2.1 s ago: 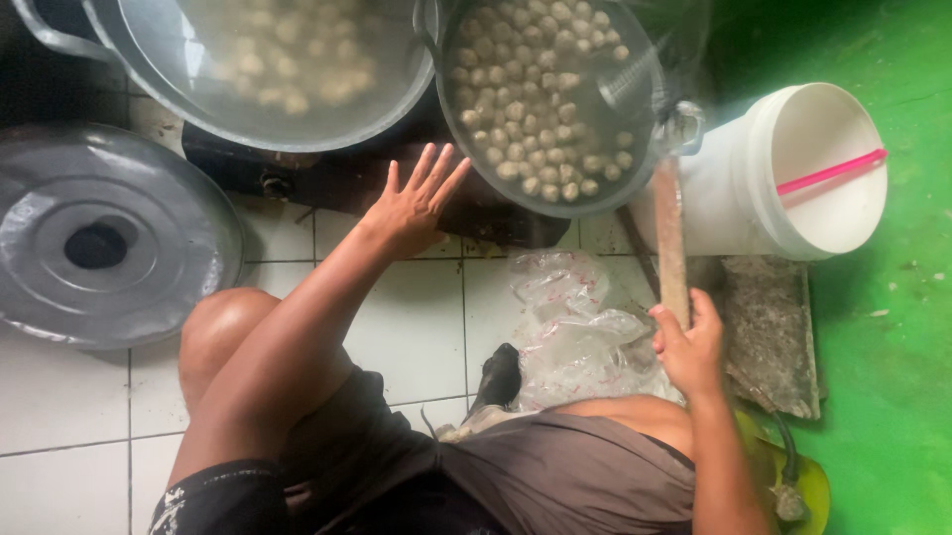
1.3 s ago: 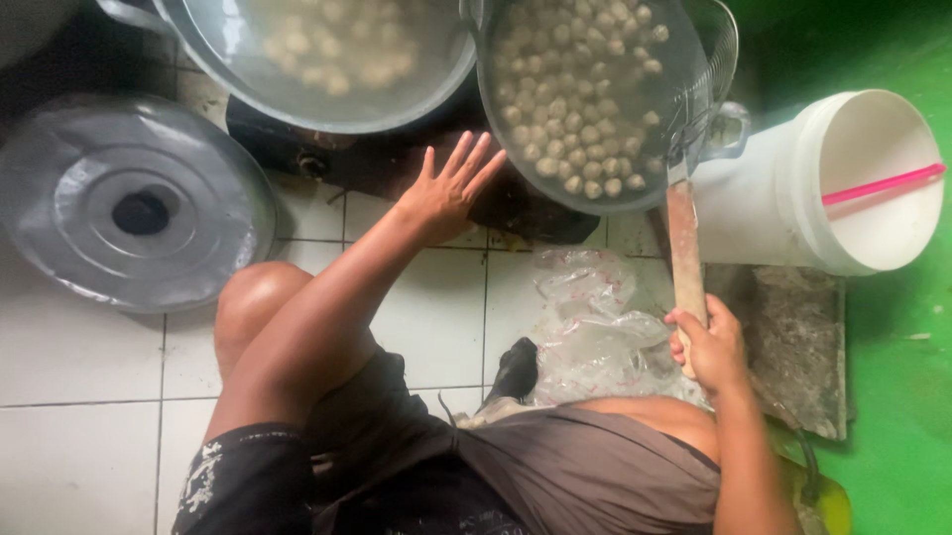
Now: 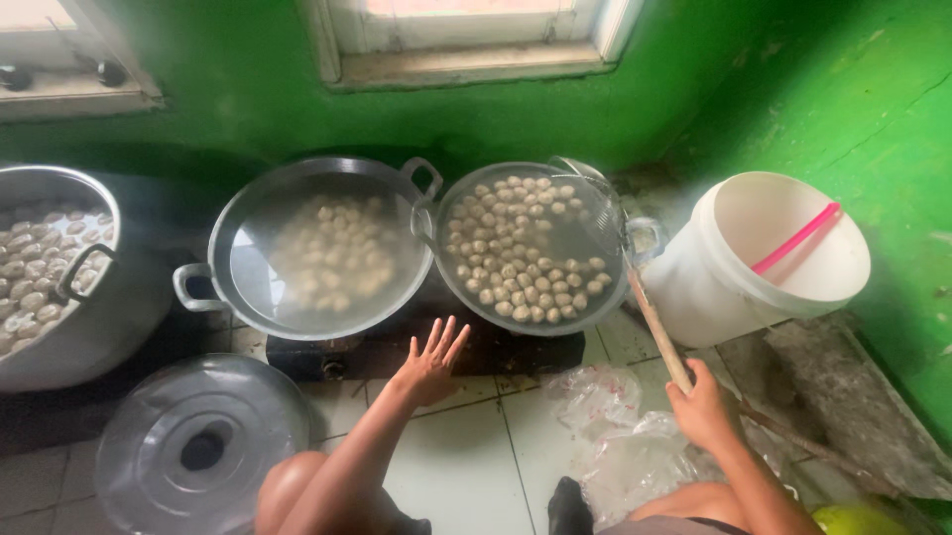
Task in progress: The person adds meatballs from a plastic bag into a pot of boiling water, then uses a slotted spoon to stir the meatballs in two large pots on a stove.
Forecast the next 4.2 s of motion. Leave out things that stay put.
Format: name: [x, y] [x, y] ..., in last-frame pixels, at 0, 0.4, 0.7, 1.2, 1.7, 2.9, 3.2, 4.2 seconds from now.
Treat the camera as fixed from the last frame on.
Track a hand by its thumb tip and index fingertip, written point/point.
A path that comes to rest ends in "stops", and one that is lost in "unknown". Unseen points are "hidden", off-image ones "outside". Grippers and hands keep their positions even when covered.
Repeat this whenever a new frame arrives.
wire skimmer with wooden handle: [632, 275] [612, 285] [609, 283] [622, 263] [628, 280] [635, 283] [622, 283] [627, 281]
right hand: [668, 385]/[688, 364] [651, 393]/[667, 371] [647, 399]/[650, 398] [655, 384]/[677, 362] [659, 386]/[681, 362] [662, 392]/[680, 373] [656, 393]/[658, 394] [658, 389]/[677, 367]

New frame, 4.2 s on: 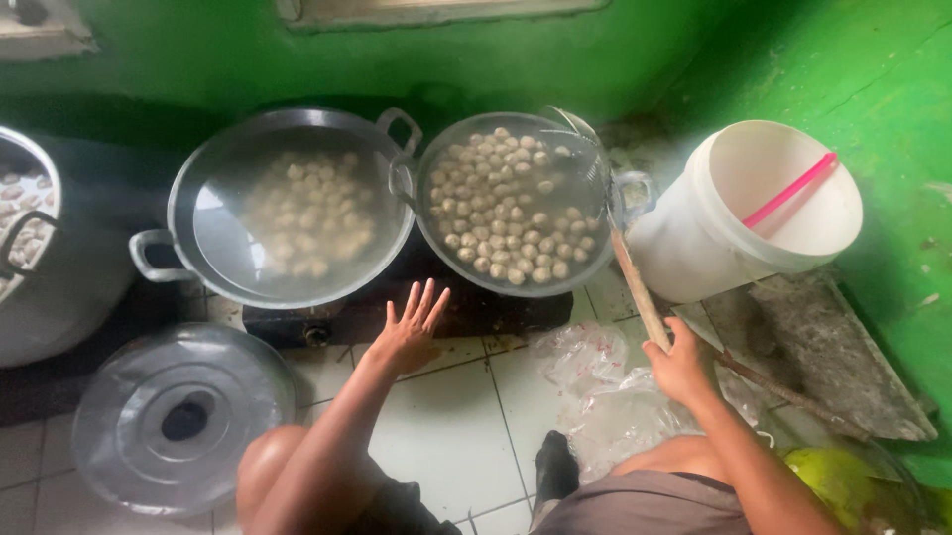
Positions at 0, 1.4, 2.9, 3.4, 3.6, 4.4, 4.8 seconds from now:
wire skimmer with wooden handle: [616, 235] [633, 221] [599, 223] [631, 231] [619, 235] [587, 240] [608, 217]
left hand: [444, 355]/[444, 290] [446, 351]/[445, 285] [453, 343]/[453, 277] [446, 329]/[432, 265] [448, 332]/[434, 268] [462, 333]/[455, 268] [455, 303]/[419, 252]
right hand: [644, 343]/[663, 321] [653, 335]/[671, 315] [642, 349]/[645, 337] [654, 345]/[667, 328] [651, 350]/[662, 331] [637, 356]/[637, 354] [643, 343]/[645, 338]

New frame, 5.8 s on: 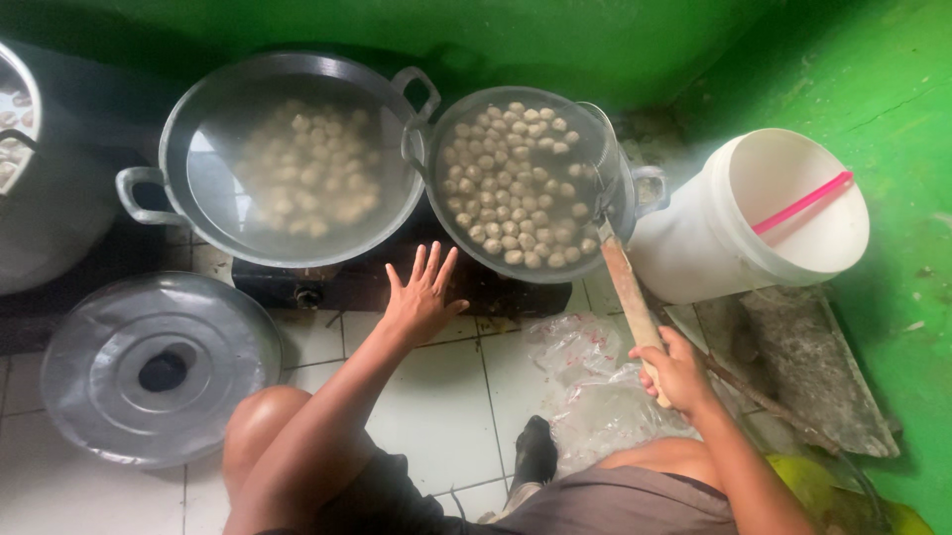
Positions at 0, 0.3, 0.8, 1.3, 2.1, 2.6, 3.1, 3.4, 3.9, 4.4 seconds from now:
wire skimmer with wooden handle: [610, 242] [611, 234] [608, 216] [654, 222] [611, 230] [602, 209] [648, 218] [636, 230] [616, 225] [614, 209]
right hand: [640, 349]/[639, 345] [644, 351]/[644, 348] [642, 348]/[642, 345] [657, 338]/[675, 320] [643, 350]/[640, 348] [637, 344]/[640, 333] [656, 336]/[674, 318] [650, 342]/[663, 327] [644, 346]/[643, 341] [644, 340]/[648, 328]

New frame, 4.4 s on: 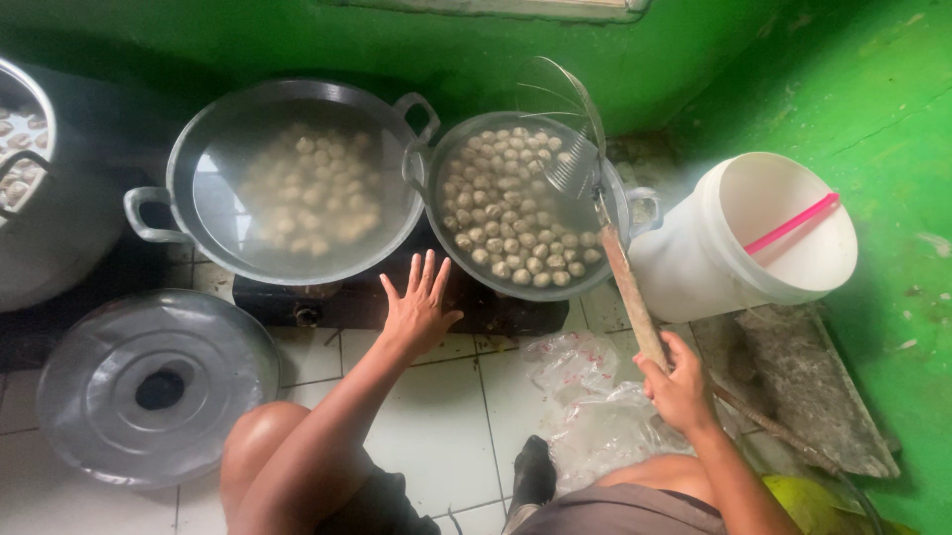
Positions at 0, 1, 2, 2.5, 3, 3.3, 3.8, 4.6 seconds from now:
wire skimmer with wooden handle: [608, 230] [602, 259] [615, 221] [608, 246] [602, 267] [593, 267] [574, 250] [625, 230]
left hand: [460, 316]/[445, 258] [465, 329]/[453, 272] [486, 338]/[472, 280] [533, 398]/[546, 353] [575, 382]/[573, 361] [490, 339]/[482, 326] [435, 290]/[445, 250] [422, 305]/[424, 256]
right hand: [639, 359]/[643, 347] [641, 363]/[637, 362] [633, 350]/[641, 342] [621, 326]/[624, 323] [635, 352]/[631, 348] [616, 355]/[616, 363] [607, 376]/[615, 353] [636, 336]/[651, 314]

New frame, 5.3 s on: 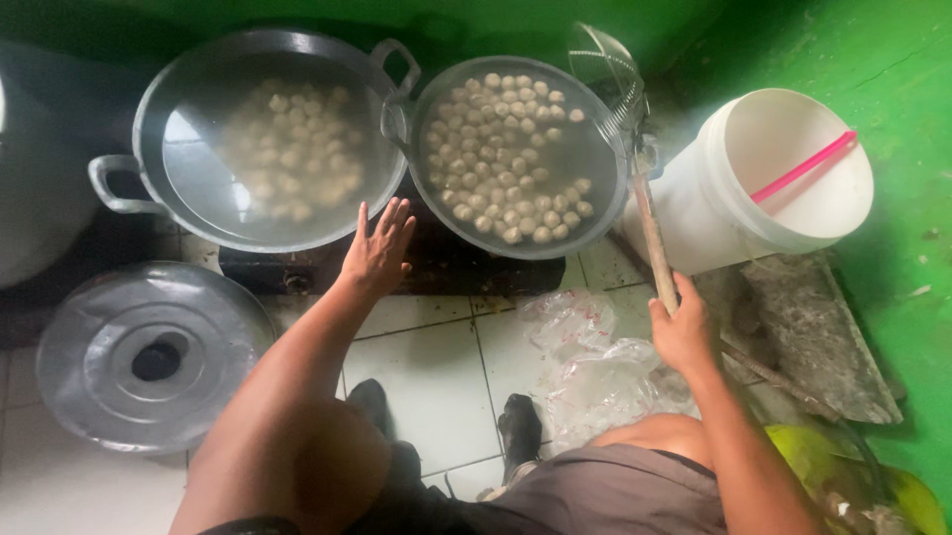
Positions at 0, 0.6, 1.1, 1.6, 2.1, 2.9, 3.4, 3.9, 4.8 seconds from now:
wire skimmer with wooden handle: [640, 178] [604, 205] [601, 199] [585, 181] [633, 183] [591, 197] [599, 181] [643, 189] [603, 199]
left hand: [409, 269]/[412, 216] [399, 271]/[400, 219] [410, 267]/[409, 215] [399, 270]/[398, 219] [393, 268]/[391, 216] [431, 266]/[441, 216] [423, 258]/[427, 199] [405, 260]/[409, 201] [456, 246]/[467, 183]
right hand: [652, 300]/[671, 273] [624, 303]/[623, 299] [629, 315]/[629, 309] [615, 314]/[626, 284] [634, 302]/[652, 277] [624, 315]/[623, 312] [627, 317]/[643, 287] [648, 304]/[657, 286] [634, 317]/[631, 310]

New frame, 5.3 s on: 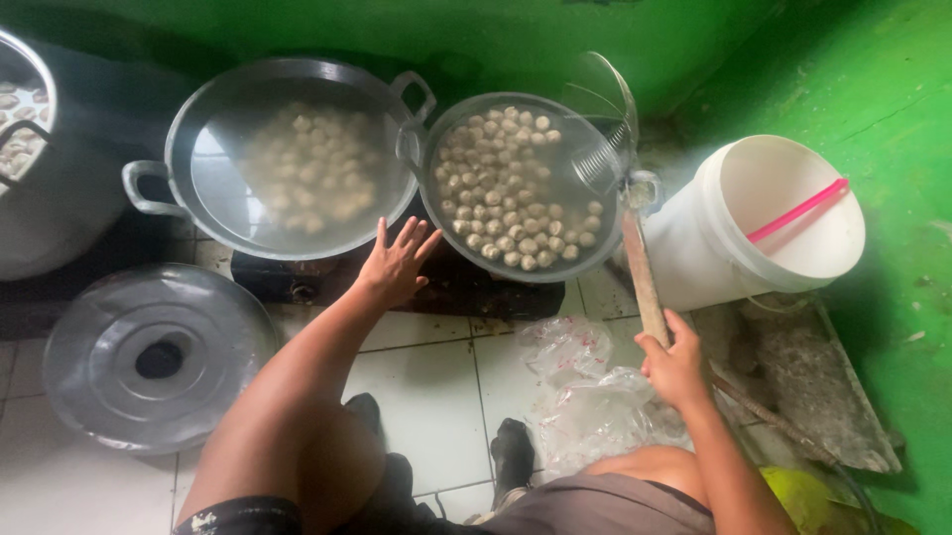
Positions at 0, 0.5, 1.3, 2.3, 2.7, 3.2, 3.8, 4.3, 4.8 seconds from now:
wire skimmer with wooden handle: [631, 215] [613, 240] [614, 225] [603, 245] [610, 230] [605, 213] [622, 226] [606, 229] [590, 219]
right hand: [638, 338]/[656, 312] [637, 340]/[635, 333] [644, 345]/[641, 337] [638, 348]/[634, 340] [643, 351]/[639, 342] [637, 346]/[642, 317] [641, 339]/[656, 311] [637, 343]/[633, 334] [631, 348]/[634, 319]

